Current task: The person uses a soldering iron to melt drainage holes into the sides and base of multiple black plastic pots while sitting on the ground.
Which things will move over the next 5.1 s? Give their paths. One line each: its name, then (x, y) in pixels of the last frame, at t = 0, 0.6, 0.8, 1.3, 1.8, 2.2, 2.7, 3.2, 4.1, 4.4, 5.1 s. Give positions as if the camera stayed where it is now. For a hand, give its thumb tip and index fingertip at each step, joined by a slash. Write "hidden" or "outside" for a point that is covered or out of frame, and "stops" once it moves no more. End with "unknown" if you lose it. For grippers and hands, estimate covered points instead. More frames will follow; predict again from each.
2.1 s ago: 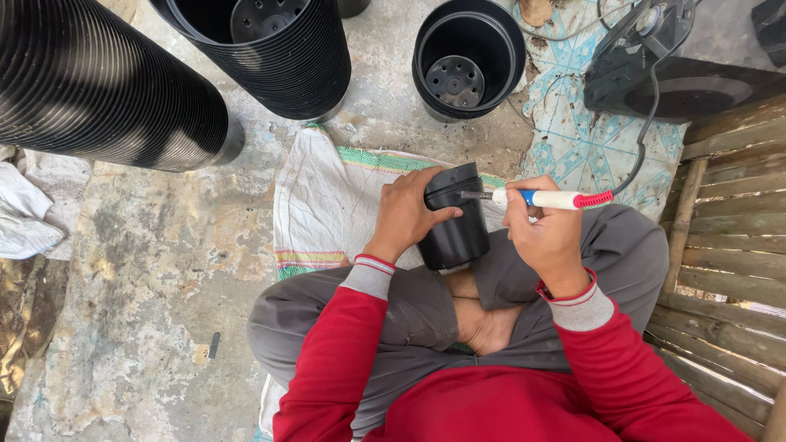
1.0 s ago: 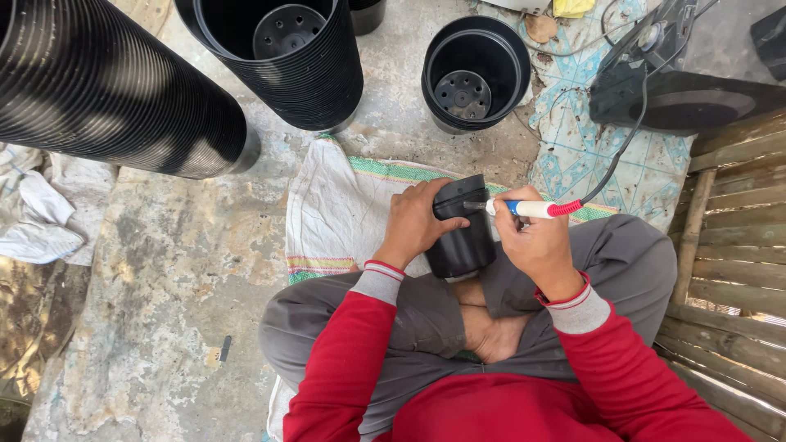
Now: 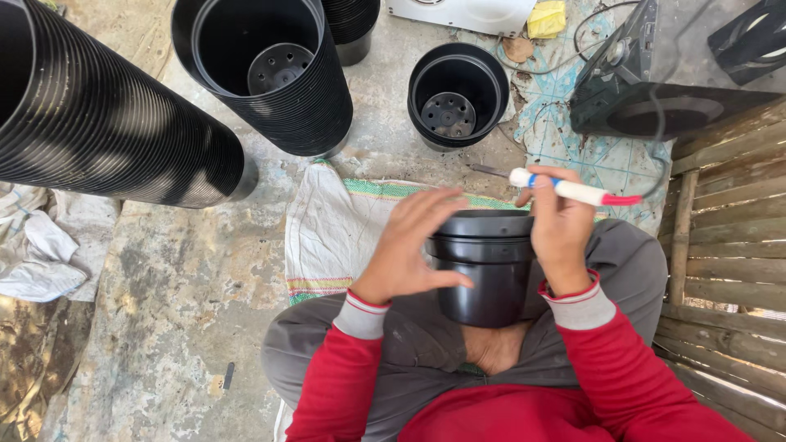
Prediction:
soldering iron: (559, 187) (640, 181) (685, 194) (695, 185) (686, 177) (609, 165) (594, 164) (608, 156) (680, 178) (668, 203) (592, 175)
dusty dark grey plastic pot: (481, 223) (453, 210) (435, 144) (405, 61) (456, 47) outside (188, 7) outside (355, 157) (449, 260) (415, 211)
black plastic pot: (481, 276) (468, 255) (480, 187) (454, 72) (458, 75) (443, 73) stops
black plastic pot: (255, 43) (255, 43) (255, 43) (255, 43) (255, 43) (255, 43) hidden hidden (452, 222) (523, 262) (426, 255)
left hand: (466, 286)/(458, 205) (458, 258)/(437, 223) (428, 229)/(406, 187) (426, 138)/(409, 101) (445, 102)/(458, 88) (291, 48)/(280, 4) (273, 64)/(246, 56) (264, 41)/(244, 45) (354, 217)/(347, 174) (477, 363)/(437, 282) (428, 256)/(410, 207)
right hand: (538, 178)/(533, 169) (641, 170)/(624, 160) (702, 193)/(671, 181) (715, 171)/(679, 160) (700, 168)/(666, 162) (625, 152)/(609, 141) (618, 138)/(590, 134) (635, 125)/(601, 122) (700, 204)/(673, 161) (694, 220)/(666, 174) (547, 173)/(540, 163)

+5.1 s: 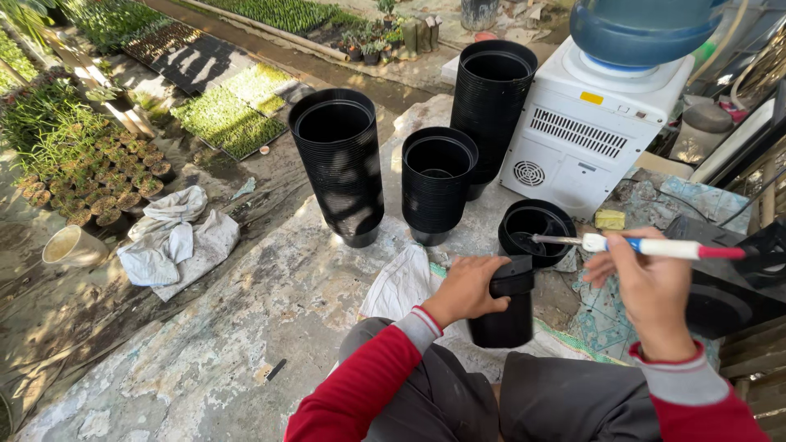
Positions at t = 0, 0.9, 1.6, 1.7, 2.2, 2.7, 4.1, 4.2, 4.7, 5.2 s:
soldering iron: (639, 247) (591, 232) (598, 220) (600, 215) (593, 245) (588, 250) (576, 255) (575, 256) (568, 258) (563, 260)
dusty dark grey plastic pot: (510, 266) (494, 252) (504, 251) (508, 253) (506, 259) (513, 254) stops
black plastic pot: (501, 307) (487, 287) (503, 288) (509, 290) (508, 294) (512, 288) stops
left hand: (505, 302)/(507, 263) (495, 274)/(494, 241) (506, 273)/(503, 248) (508, 274)/(503, 250) (503, 280)/(500, 252) (504, 277)/(508, 246) stops
right hand: (613, 237)/(609, 237) (580, 226)/(574, 228) (585, 216)/(576, 215) (585, 208)/(578, 209) (574, 240)/(572, 245) (566, 243)/(566, 248) (551, 249)/(556, 252) (551, 249)/(555, 253) (544, 251)/(549, 255) (540, 253)/(546, 257)

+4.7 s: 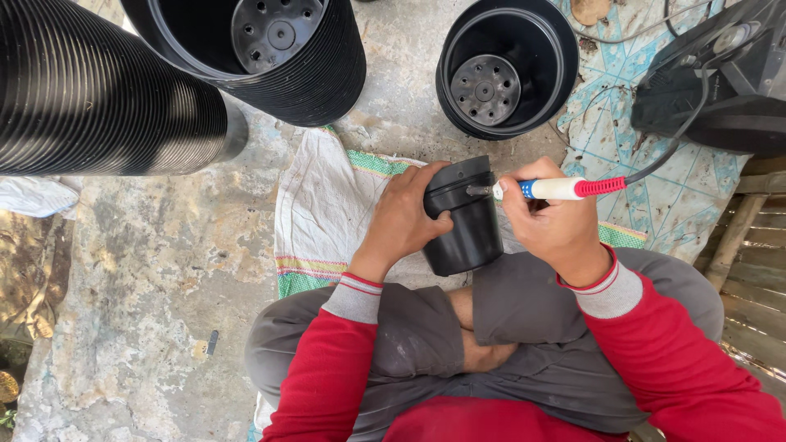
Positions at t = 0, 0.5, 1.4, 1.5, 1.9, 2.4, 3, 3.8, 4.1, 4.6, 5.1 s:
soldering iron: (545, 189) (537, 195) (650, 148) (607, 148) (591, 179) (641, 197) (566, 204) (548, 201) (540, 204) (533, 203) (529, 203)
dusty dark grey plastic pot: (458, 172) (459, 175) (515, 183) (517, 168) (499, 222) (471, 189) (460, 178) stops
black plastic pot: (462, 225) (463, 226) (516, 275) (517, 270) (494, 284) (474, 242) (462, 230) stops
left hand: (447, 217)/(445, 161) (447, 218)/(445, 164) (433, 255)/(444, 178) (427, 251)/(430, 168) (485, 300)/(478, 194) (480, 235)/(456, 181) (474, 222)/(451, 166) stops
right hand: (504, 181)/(513, 188) (498, 186)/(508, 191) (665, 136)/(630, 120) (637, 138)/(595, 126) (561, 164)/(557, 155) (597, 176)/(589, 189) (527, 188)/(528, 191) (508, 186)/(518, 195) (501, 188)/(511, 196) (497, 191)/(507, 197) (491, 190)/(503, 196)

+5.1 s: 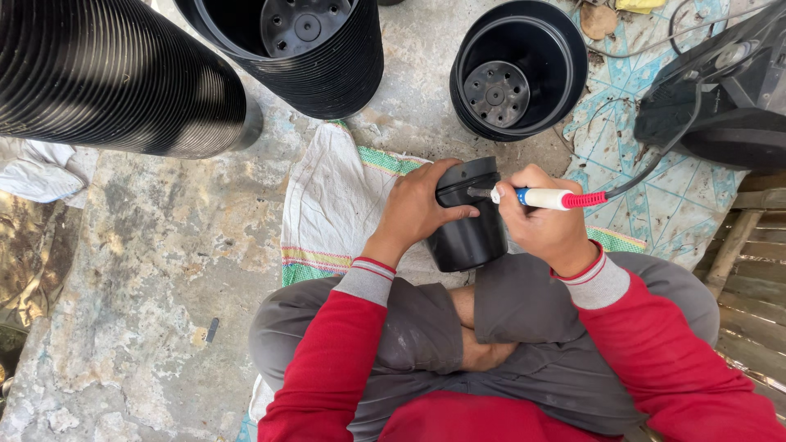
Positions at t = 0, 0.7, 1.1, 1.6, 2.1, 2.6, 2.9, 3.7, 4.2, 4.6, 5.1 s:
soldering iron: (537, 198) (633, 140) (610, 154) (628, 156) (584, 189) (574, 187) (571, 187) (548, 182) (543, 181) (536, 183) (738, 159)
dusty dark grey plastic pot: (467, 172) (503, 145) (511, 193) (495, 180) (466, 165) (465, 164) (464, 163) (464, 167) (464, 166) (464, 167) (491, 151)
black plastic pot: (467, 223) (513, 247) (503, 256) (502, 239) (470, 218) (469, 217) (469, 217) (466, 218) (465, 218) (464, 218) (473, 234)
left hand: (479, 215)/(457, 161) (434, 244)/(432, 163) (485, 270)/(475, 156) (483, 236)/(475, 172) (464, 205)/(458, 156) (466, 201)/(455, 152) (465, 202)/(455, 153) (463, 205)/(456, 157) (463, 204)/(456, 156) (463, 205)/(456, 157) (420, 199)/(434, 148)
right hand: (500, 184)/(512, 190) (652, 131)/(623, 114) (600, 138)/(587, 130) (603, 148)/(601, 137) (547, 176)/(546, 176) (536, 173)/(537, 175) (534, 172)/(536, 174) (510, 174)/(519, 179) (507, 174)/(517, 181) (501, 176)/(510, 181) (753, 138)/(723, 154)

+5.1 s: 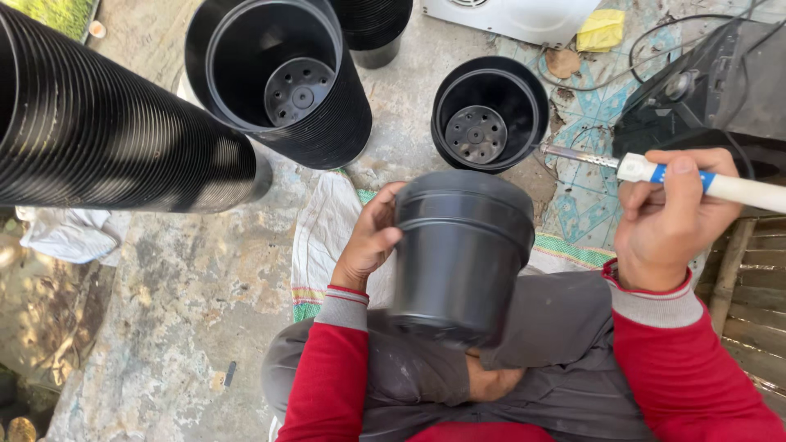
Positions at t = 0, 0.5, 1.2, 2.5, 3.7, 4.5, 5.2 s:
soldering iron: (675, 178) (750, 153) (725, 142) (682, 131) (664, 132) (597, 149) (590, 160)
dusty dark grey plastic pot: (464, 188) (378, 129) outside (201, 52) (57, 16) (303, 169) (388, 194)
black plastic pot: (457, 264) (444, 129) (501, 127) stops
black plastic pot: (264, 61) (264, 61) (264, 61) hidden (189, 65) (391, 147) (431, 179)
black plastic pot: hidden hidden hidden hidden hidden (483, 131) (497, 159)
left hand: (403, 234)/(416, 188) (396, 182)/(377, 152) (447, 126)/(464, 86) (311, 100)/(287, 97) (255, 80)/(230, 83) (424, 214)/(385, 216) (433, 217)/(417, 205)
right hand: (682, 159)/(663, 175) (766, 139)/(736, 151) (742, 126)/(718, 137) (678, 101)/(659, 119) (648, 110)/(632, 121) (581, 209)/(587, 89) (537, 219)/(582, 115)

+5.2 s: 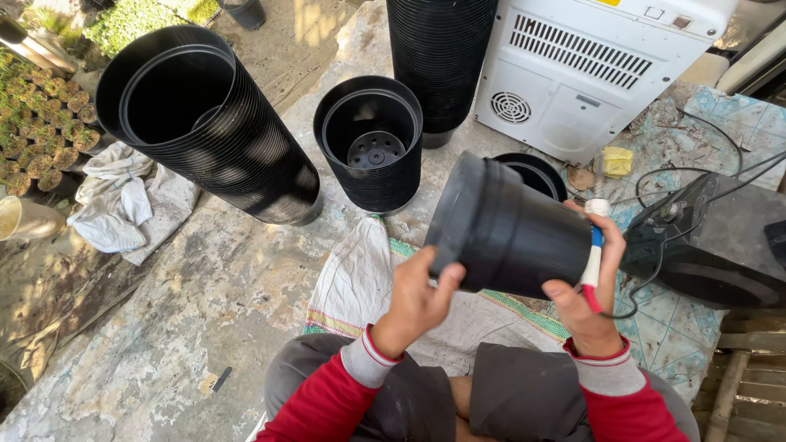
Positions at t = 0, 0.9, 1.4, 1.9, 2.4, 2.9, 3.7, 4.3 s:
soldering iron: (594, 252) (622, 246) (647, 259) (650, 259) (619, 285) (568, 287) (604, 286) (572, 307)
dusty dark grey plastic pot: (452, 215) (455, 283) (455, 283) (454, 269) (482, 254) (520, 318) (488, 281) (480, 279)
black plastic pot: (476, 223) (454, 296) (454, 296) (456, 287) (529, 284) (527, 369) (495, 323) (483, 318)
black plastic pot: (522, 236) (551, 245) (372, 113) (381, 134) stops
left hand: (463, 264)/(452, 253) (504, 322)/(483, 270) (392, 163)/(386, 136) (448, 316)/(452, 298) (478, 322)/(465, 273) (478, 380)/(498, 333) (481, 316)/(477, 276) (480, 319)/(478, 278)
right hand: (547, 286)/(592, 219) (580, 299)/(619, 218) (635, 271)/(638, 233) (669, 271)/(644, 245) (643, 312)/(631, 259) (568, 280)/(557, 262) (584, 276)/(579, 274) (544, 294)/(547, 297)

